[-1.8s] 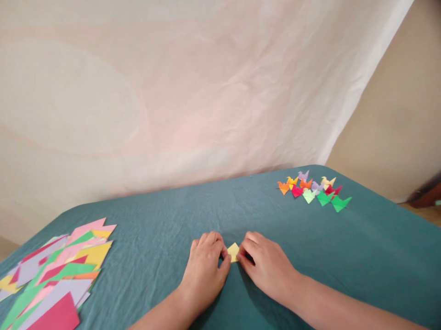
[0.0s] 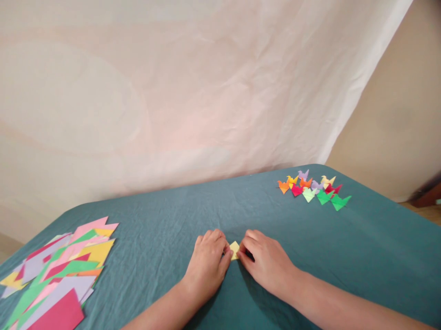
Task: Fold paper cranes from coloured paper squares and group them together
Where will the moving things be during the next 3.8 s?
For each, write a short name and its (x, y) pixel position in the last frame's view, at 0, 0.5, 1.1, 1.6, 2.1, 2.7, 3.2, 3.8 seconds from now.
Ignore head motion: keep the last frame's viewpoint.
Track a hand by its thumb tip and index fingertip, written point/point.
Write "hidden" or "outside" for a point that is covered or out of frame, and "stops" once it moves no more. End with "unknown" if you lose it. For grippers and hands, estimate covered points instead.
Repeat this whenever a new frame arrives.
left hand: (229, 249)/(229, 257) (231, 253)/(234, 259) (231, 257)/(231, 263) (227, 254)/(233, 258) (229, 251)/(229, 257) (229, 250)/(228, 259) (229, 252)/(228, 257) (224, 275)/(237, 264)
right hand: (244, 251)/(245, 258) (246, 253)/(243, 259) (250, 271)/(237, 268) (246, 254)/(246, 258) (245, 253)/(245, 258) (246, 252)/(246, 258) (247, 252)/(247, 257) (248, 272)/(237, 265)

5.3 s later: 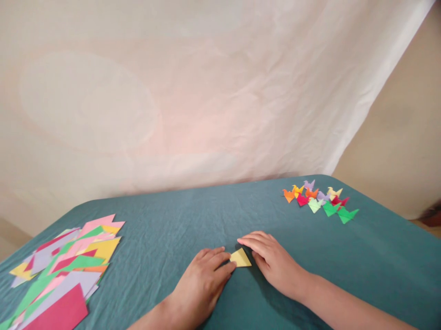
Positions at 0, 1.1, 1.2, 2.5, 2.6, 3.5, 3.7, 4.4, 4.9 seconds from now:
pale yellow folded paper: (240, 259) (241, 272) (241, 272) (241, 269) (241, 269) (244, 267) (243, 269) stops
left hand: (226, 275)/(241, 269) (231, 293)/(248, 290) (235, 287)/(243, 294) (238, 273)/(237, 282) (237, 273)/(237, 282) (241, 277)/(249, 284) (240, 276)/(248, 283) (238, 274)/(247, 279) (236, 278)/(241, 284)
right hand: (257, 252)/(237, 244) (250, 277)/(251, 284) (250, 275)/(252, 282) (250, 266)/(250, 273) (250, 265)/(250, 272) (251, 267)/(251, 271) (251, 266)/(251, 270) (254, 295)/(243, 293) (248, 276)/(247, 274)

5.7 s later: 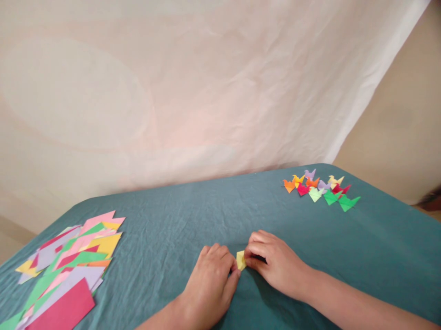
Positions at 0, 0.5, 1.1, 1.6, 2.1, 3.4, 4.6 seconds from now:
left hand: (238, 270)/(236, 278) (237, 266)/(235, 276) (236, 265)/(235, 275) (240, 267)/(244, 270) (242, 262)/(240, 264) (239, 263)/(244, 264) (236, 270)/(244, 262)
right hand: (247, 260)/(250, 265) (247, 258)/(250, 264) (250, 258)/(250, 263) (250, 257)/(251, 262) (251, 256)/(250, 262) (253, 252)/(255, 258) (256, 275)/(248, 275)

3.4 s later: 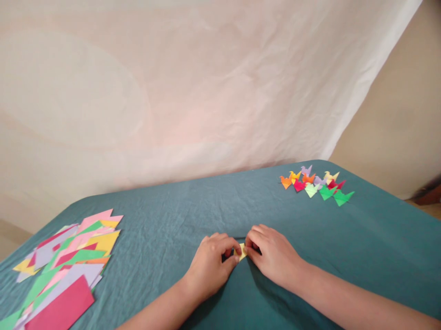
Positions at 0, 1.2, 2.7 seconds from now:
left hand: (236, 258)/(241, 258) (233, 264)/(241, 256) (221, 248)/(228, 245)
right hand: (249, 247)/(251, 252) (252, 268)/(244, 268) (258, 241)/(244, 243)

